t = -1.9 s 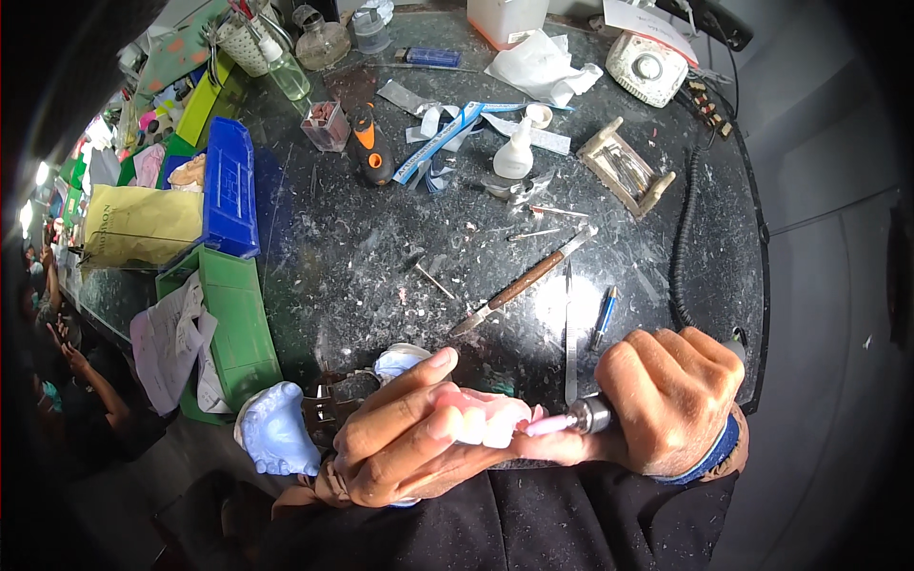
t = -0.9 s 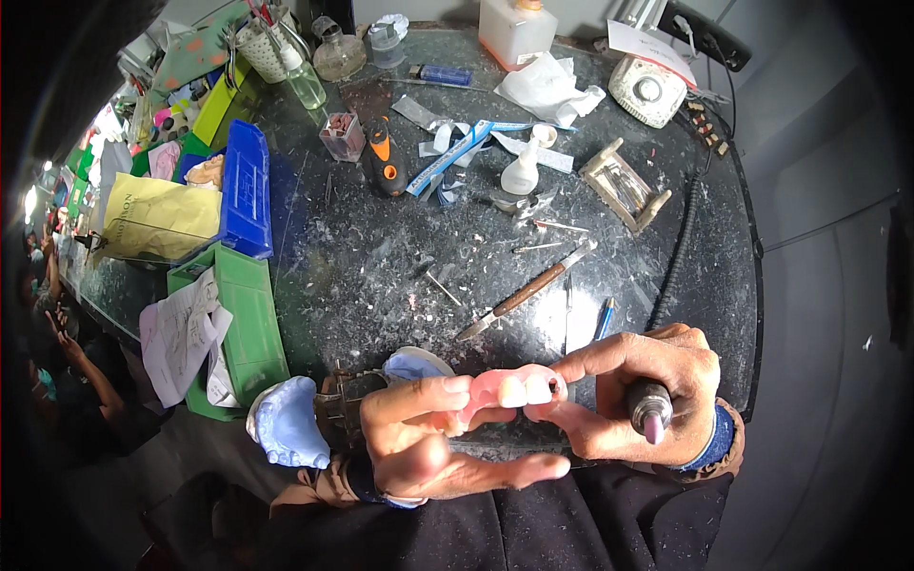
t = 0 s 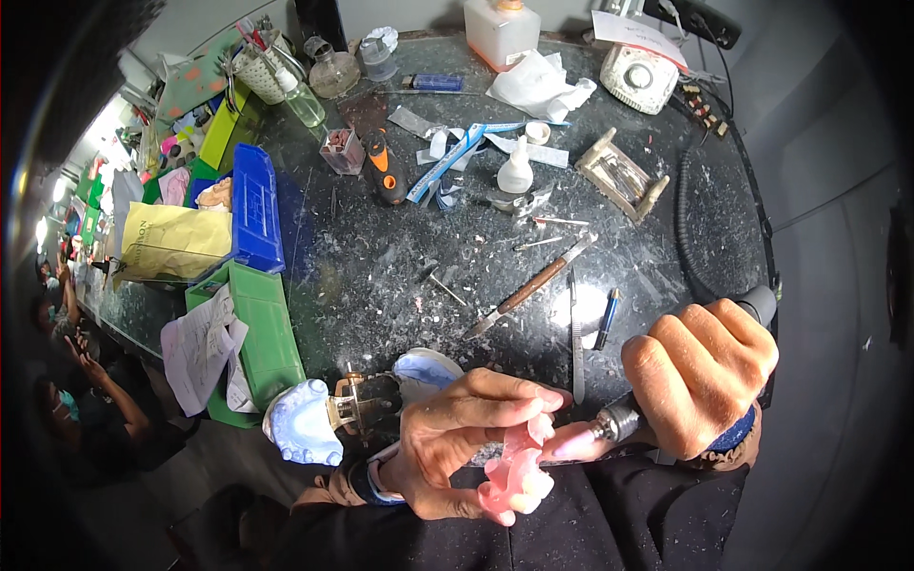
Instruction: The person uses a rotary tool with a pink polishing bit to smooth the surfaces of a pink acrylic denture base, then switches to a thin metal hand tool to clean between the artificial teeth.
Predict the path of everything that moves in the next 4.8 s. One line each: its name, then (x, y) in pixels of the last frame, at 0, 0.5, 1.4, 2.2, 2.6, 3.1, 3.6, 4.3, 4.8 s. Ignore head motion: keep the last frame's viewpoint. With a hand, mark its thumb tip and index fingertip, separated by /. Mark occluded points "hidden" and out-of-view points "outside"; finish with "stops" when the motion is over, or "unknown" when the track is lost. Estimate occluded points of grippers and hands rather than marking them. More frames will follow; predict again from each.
pink acrylic denture: (517, 468) (512, 460) (535, 454) (489, 416) (489, 422) (500, 424) (498, 422) (493, 419) (501, 425)
rotary tool with pink polishing bit: (623, 418) (602, 425) (659, 460) (661, 399) (583, 386) (569, 390) (570, 395) (584, 382) (579, 393)
left hand: (501, 525)/(526, 401) (513, 517)/(513, 402) (543, 480)/(514, 422) (466, 491)/(527, 365) (426, 510)/(515, 372) (417, 515)/(508, 384) (436, 491)/(521, 383) (406, 497)/(518, 378) (405, 540)/(511, 385)
right hand: (632, 382)/(662, 372) (633, 393)/(649, 370) (577, 458)/(554, 422) (574, 380)/(612, 376) (540, 444)/(603, 365) (537, 449)/(596, 368) (545, 458)/(597, 373) (549, 451)/(602, 365) (545, 450)/(606, 375)

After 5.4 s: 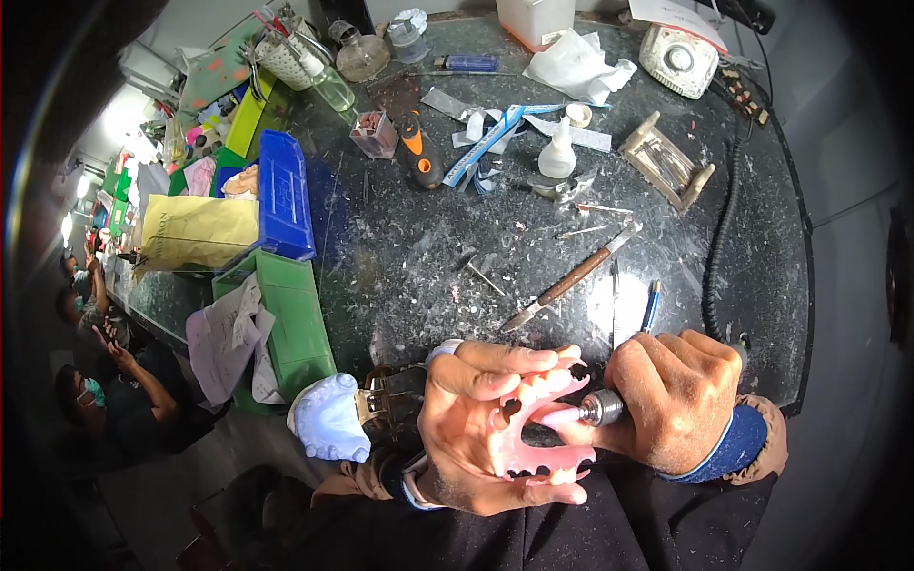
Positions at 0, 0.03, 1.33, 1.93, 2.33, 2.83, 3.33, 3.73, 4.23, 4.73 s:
pink acrylic denture: (526, 431) (525, 432) (530, 431) (536, 430) (533, 413) (530, 419) (545, 435) (561, 422) (527, 391) (535, 391)
rotary tool with pink polishing bit: (604, 407) (604, 406) (593, 400) (606, 389) (592, 397) (672, 342) (695, 402) (698, 427) (638, 409) (643, 416)
left hand: (572, 495)/(507, 379) (574, 492)/(504, 386) (581, 487)/(507, 394) (597, 481)/(514, 388) (601, 480)/(510, 375) (595, 486)/(498, 380) (572, 477)/(506, 415) (576, 452)/(578, 394) (567, 443)/(566, 461) (582, 443)/(575, 467)
right hand: (544, 413)/(636, 392) (541, 413)/(634, 392) (552, 393)/(629, 384) (547, 396)/(643, 378) (553, 391)/(629, 373) (579, 390)/(690, 337) (601, 437)/(596, 379) (602, 471)/(622, 394) (576, 454)/(643, 377) (574, 451)/(652, 373)

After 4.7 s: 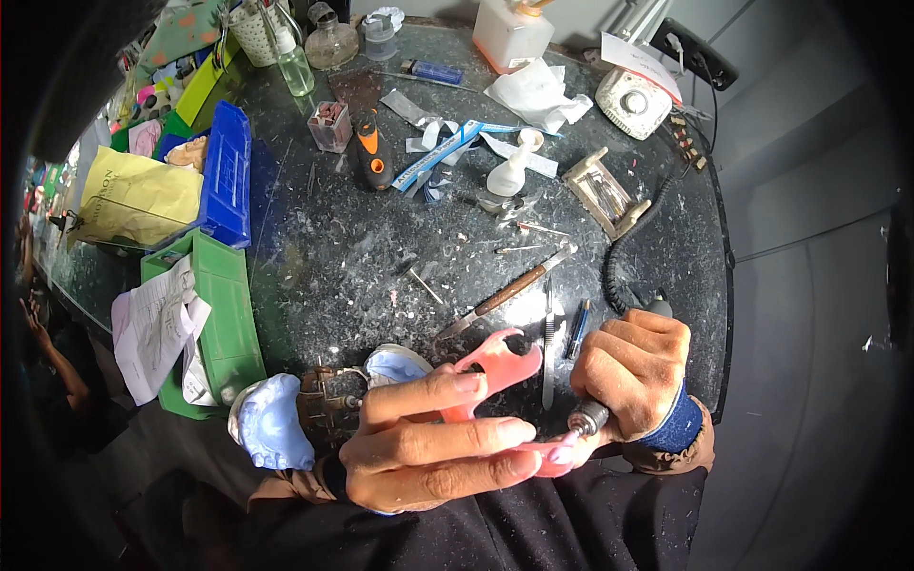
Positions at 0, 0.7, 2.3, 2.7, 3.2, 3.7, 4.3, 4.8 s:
pink acrylic denture: (493, 393) (520, 426) (520, 453) (523, 448) (516, 448) (494, 450) (497, 440) (494, 440)
rotary tool with pink polishing bit: (590, 415) (648, 383) (570, 410) (577, 416) (600, 412) (587, 407) (583, 396) (588, 389)
left hand: (536, 441)/(543, 459) (525, 441)/(522, 389) (519, 434)/(524, 404) (523, 430)/(515, 400) (520, 433)/(514, 394) (511, 418)/(503, 396) (497, 405)/(488, 394) (501, 401)/(505, 381)
right hand: (526, 450)/(595, 378) (567, 455)/(653, 366) (519, 458)/(591, 392) (523, 445)/(597, 389) (545, 461)/(600, 385) (534, 410)/(613, 374) (526, 400)/(617, 362) (531, 389)/(620, 356)

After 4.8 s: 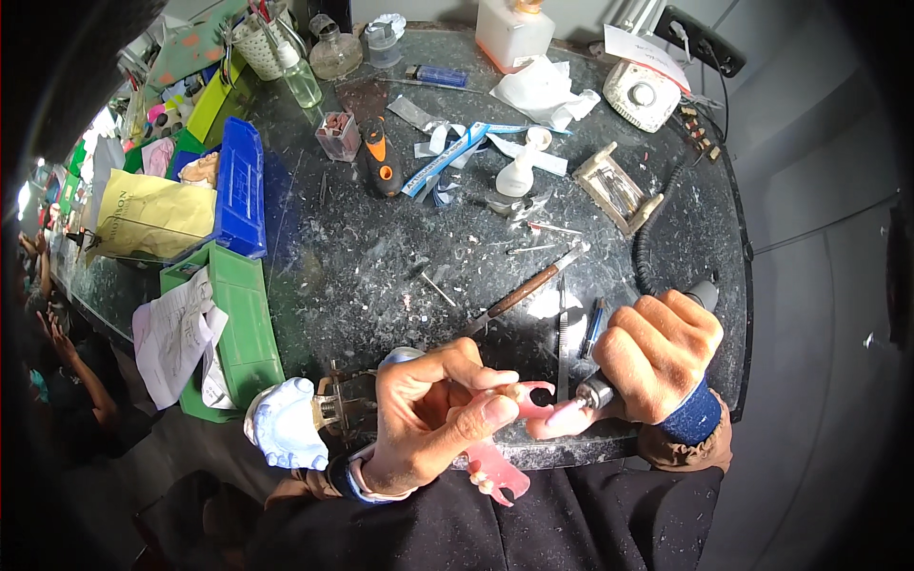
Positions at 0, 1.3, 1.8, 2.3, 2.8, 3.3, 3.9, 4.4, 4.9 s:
pink acrylic denture: (500, 443) (525, 427) (526, 427) (524, 445) (522, 451) (518, 422) (496, 412) (473, 403) (466, 415)
rotary tool with pink polishing bit: (597, 391) (598, 414) (601, 401) (604, 418) (590, 437) (664, 433) (597, 395) (585, 391) (594, 402)
left hand: (507, 403)/(511, 383) (509, 423)/(492, 412) (509, 426)/(513, 414) (516, 452)/(502, 433) (521, 462)/(497, 445) (531, 455)/(507, 402) (513, 410)/(499, 404) (515, 412)/(516, 415) (510, 424)/(492, 446)
right hand: (539, 391)/(629, 358) (537, 443)/(623, 384) (612, 387)/(633, 372) (558, 439)/(611, 389) (538, 492)/(592, 407) (557, 457)/(571, 421) (526, 439)/(609, 384) (522, 424)/(609, 377) (528, 429)/(620, 382)

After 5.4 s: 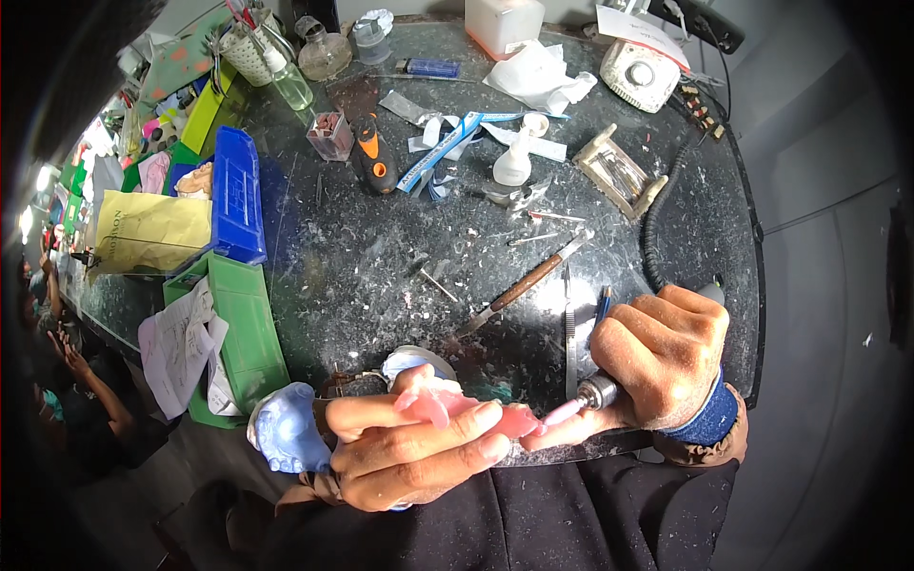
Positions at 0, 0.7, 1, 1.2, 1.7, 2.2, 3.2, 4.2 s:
pink acrylic denture: (464, 410) (453, 397) (461, 400) (470, 392) (468, 403) (474, 399) (514, 398) (493, 383)
rotary tool with pink polishing bit: (598, 391) (585, 402) (583, 405) (589, 383) (582, 411) (585, 410) (663, 362) (567, 388)
left hand: (509, 420)/(489, 454) (513, 412)/(494, 425) (507, 416)/(503, 420) (485, 397)/(503, 422) (510, 412)/(516, 412) (525, 417)/(499, 420) (537, 439)/(517, 405) (514, 413)/(494, 418)
right hand: (536, 421)/(625, 368) (522, 417)/(608, 379) (535, 394)/(623, 376) (539, 381)/(633, 368) (526, 406)/(628, 388) (515, 426)/(615, 387) (577, 410)/(626, 358) (524, 427)/(595, 369)

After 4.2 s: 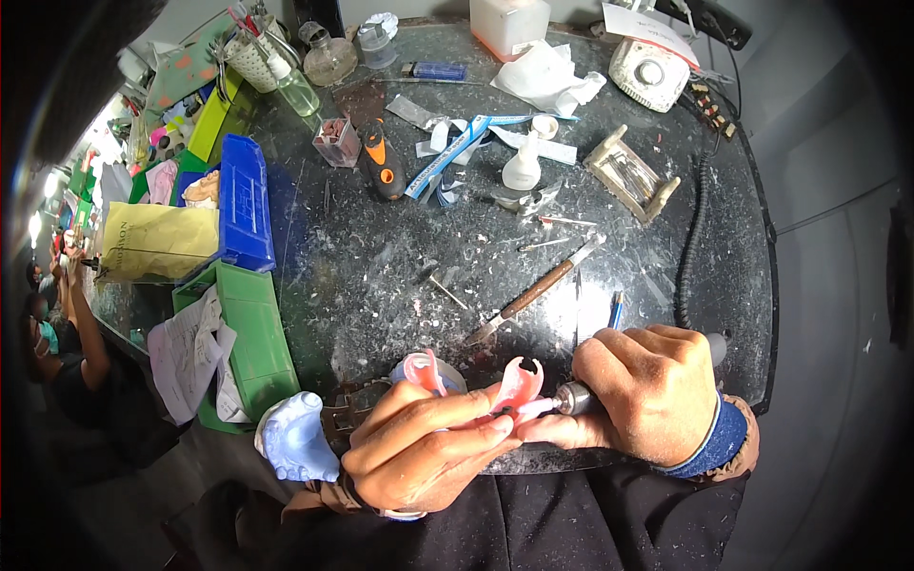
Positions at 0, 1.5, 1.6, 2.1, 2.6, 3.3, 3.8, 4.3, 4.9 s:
pink acrylic denture: (500, 394) (501, 384) (501, 386) (495, 391) (507, 418) (521, 476) stops
rotary tool with pink polishing bit: (576, 398) (567, 392) (582, 373) (582, 386) (649, 394) (586, 451) (589, 463) (593, 461) (597, 463)
left hand: (521, 423)/(500, 430) (501, 403)/(498, 405) (498, 399)/(499, 399) (516, 424)/(493, 427) (519, 466)/(493, 422) (527, 478)/(514, 445) (523, 483)/(514, 453) (527, 483)/(518, 453) (526, 476)/(523, 448)
right hand: (531, 437)/(604, 380) (523, 417)/(601, 380) (530, 393)/(615, 369) (517, 426)/(596, 374) (567, 426)/(542, 390) (557, 521)/(573, 430) (557, 535)/(569, 442) (560, 542)/(586, 441) (558, 526)/(584, 430)

